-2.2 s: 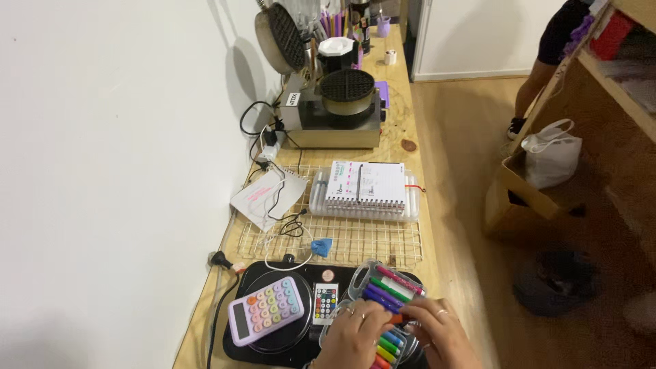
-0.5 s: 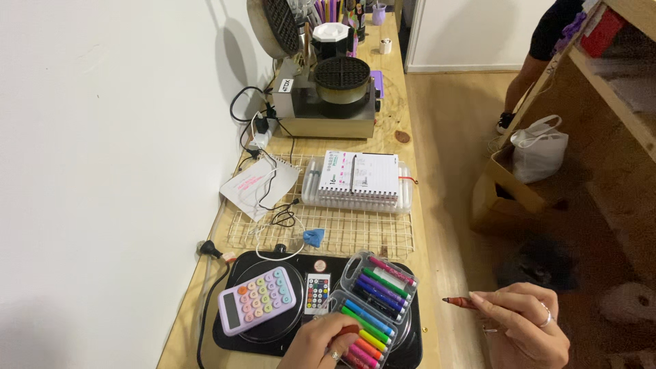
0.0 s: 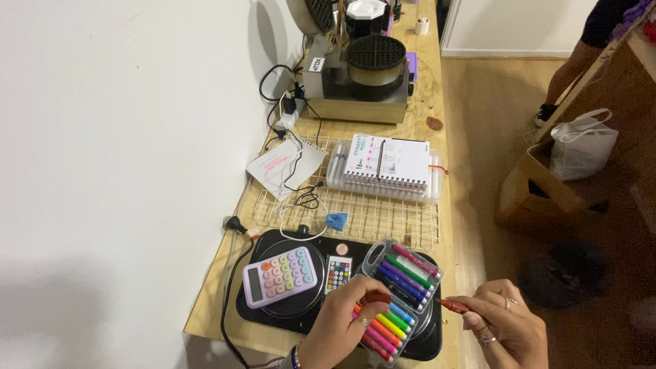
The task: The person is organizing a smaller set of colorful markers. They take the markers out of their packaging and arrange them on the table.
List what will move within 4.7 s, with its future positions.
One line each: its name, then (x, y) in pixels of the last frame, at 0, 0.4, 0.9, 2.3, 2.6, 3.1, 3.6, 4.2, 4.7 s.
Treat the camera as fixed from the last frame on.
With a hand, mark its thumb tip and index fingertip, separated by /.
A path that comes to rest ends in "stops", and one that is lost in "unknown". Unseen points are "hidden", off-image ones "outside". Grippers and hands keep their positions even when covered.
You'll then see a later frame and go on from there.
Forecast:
brown marker: (458, 306) (431, 310) (418, 315) hidden (445, 317) (452, 332) (449, 340) (416, 326) (414, 327)
brown marker cap: (376, 298) (385, 301) (395, 309) hidden hidden hidden hidden hidden hidden
left hand: (388, 308)/(390, 301) (396, 311)/(398, 302) (402, 317)/(406, 313) (392, 317)/(385, 325) (361, 300)/(364, 319) (387, 321)/(386, 315) (391, 328)/(389, 320) (408, 336)/(405, 321) (405, 335)/(404, 322)
right hand: (465, 321)/(448, 305) (430, 321)/(428, 304) (417, 329)/(413, 310) (429, 331)/(416, 325) (446, 323)/(429, 320) (444, 334)/(427, 330) (441, 339)/(430, 335) (413, 338)/(412, 321) (410, 334)/(412, 317)

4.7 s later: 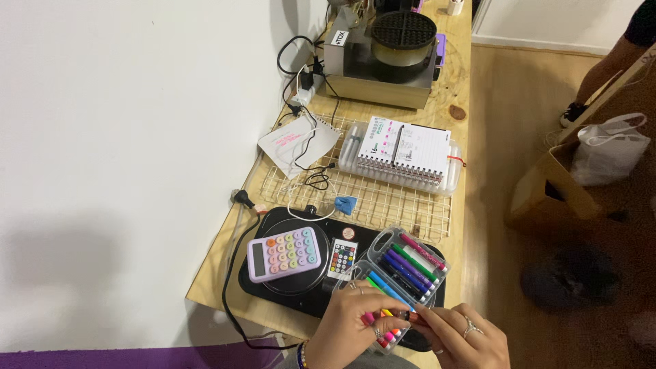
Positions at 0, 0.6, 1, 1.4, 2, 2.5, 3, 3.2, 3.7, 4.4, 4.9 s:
brown marker: (419, 320) (410, 311) (418, 285) (424, 249) (429, 249) (431, 264) (421, 260) stops
magenta marker: (423, 252) (423, 252) (423, 252) (423, 252) (423, 252) (423, 252) (426, 260) (424, 256) (423, 263) (540, 281) (543, 308)
magenta marker cap: hidden hidden hidden hidden hidden hidden hidden hidden hidden (316, 261) (345, 304)
left hand: (409, 327)/(409, 313) (403, 322)/(404, 311) (410, 297)/(407, 291) (407, 247)/(405, 245) (401, 247)/(403, 244) (410, 261)/(406, 243) (408, 245)/(403, 247) (406, 239)/(400, 244) (406, 259)/(411, 255) (313, 269)/(319, 275) (352, 310)/(356, 304)
right hand: (415, 325)/(419, 309) (414, 323)/(415, 309) (413, 304)/(413, 288) (441, 284)/(436, 271) (431, 286)/(436, 272) (426, 296)/(438, 277) (415, 300)/(429, 276) (416, 298)/(431, 271) (428, 288)/(436, 261) (530, 287)/(536, 280) (540, 306)/(546, 305)

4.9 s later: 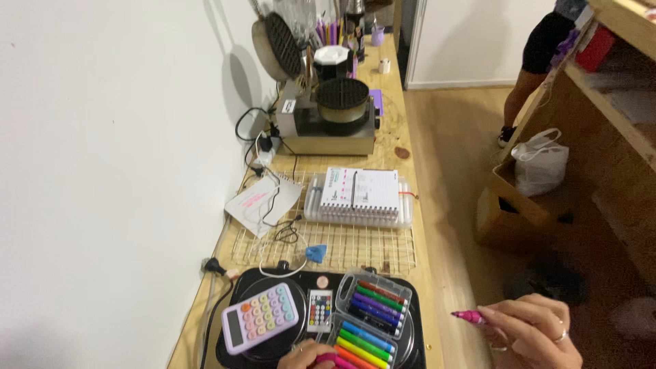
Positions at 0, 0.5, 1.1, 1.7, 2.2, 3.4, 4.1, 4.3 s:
magenta marker: (476, 318) (467, 327) (446, 342) (436, 346) (402, 350) (400, 364) (402, 332) (400, 333)
magenta marker cap: (327, 358) (334, 363) (350, 333) (381, 335) (385, 348) hidden hidden hidden
left hand: (335, 363)/(338, 356) outside/(342, 362) (361, 343)/(360, 331) (387, 342)/(389, 332) (396, 366)/(388, 350) (396, 356)/(378, 368) (359, 334)/(377, 336) (365, 340)/(376, 340)
right hand: (480, 317)/(483, 315) (458, 339)/(470, 304) (432, 360)/(447, 318) (427, 364)/(442, 330) (398, 362)/(398, 349) unknown

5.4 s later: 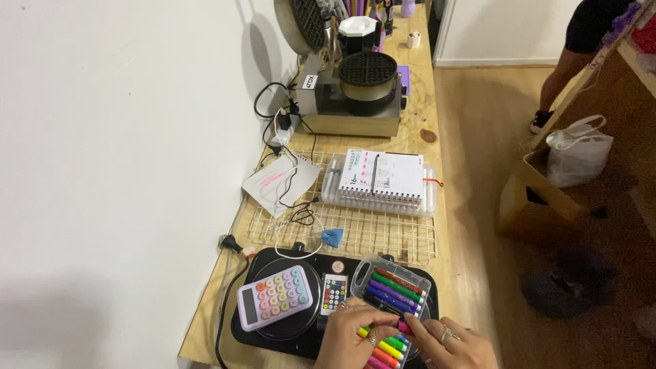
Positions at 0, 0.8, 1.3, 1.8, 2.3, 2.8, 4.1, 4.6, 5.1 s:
magenta marker: (406, 327) (402, 279) (402, 273) (404, 273) (407, 275) (410, 281) (407, 283) stops
left hand: (398, 333)/(399, 323) (383, 280)/(384, 277) (380, 277)/(386, 267) (373, 289)/(389, 271) (387, 284)/(391, 274) (386, 287)/(392, 275) (386, 296)/(387, 275) (329, 351)/(323, 333) (349, 348)/(339, 350)
right hand: (412, 335)/(411, 319) (422, 303)/(421, 289) (421, 291)/(418, 287) (423, 300)/(421, 285) (426, 301)/(429, 289) (433, 289)/(424, 290) (421, 294)/(422, 289) (423, 293)/(425, 291) (429, 307)/(425, 306)

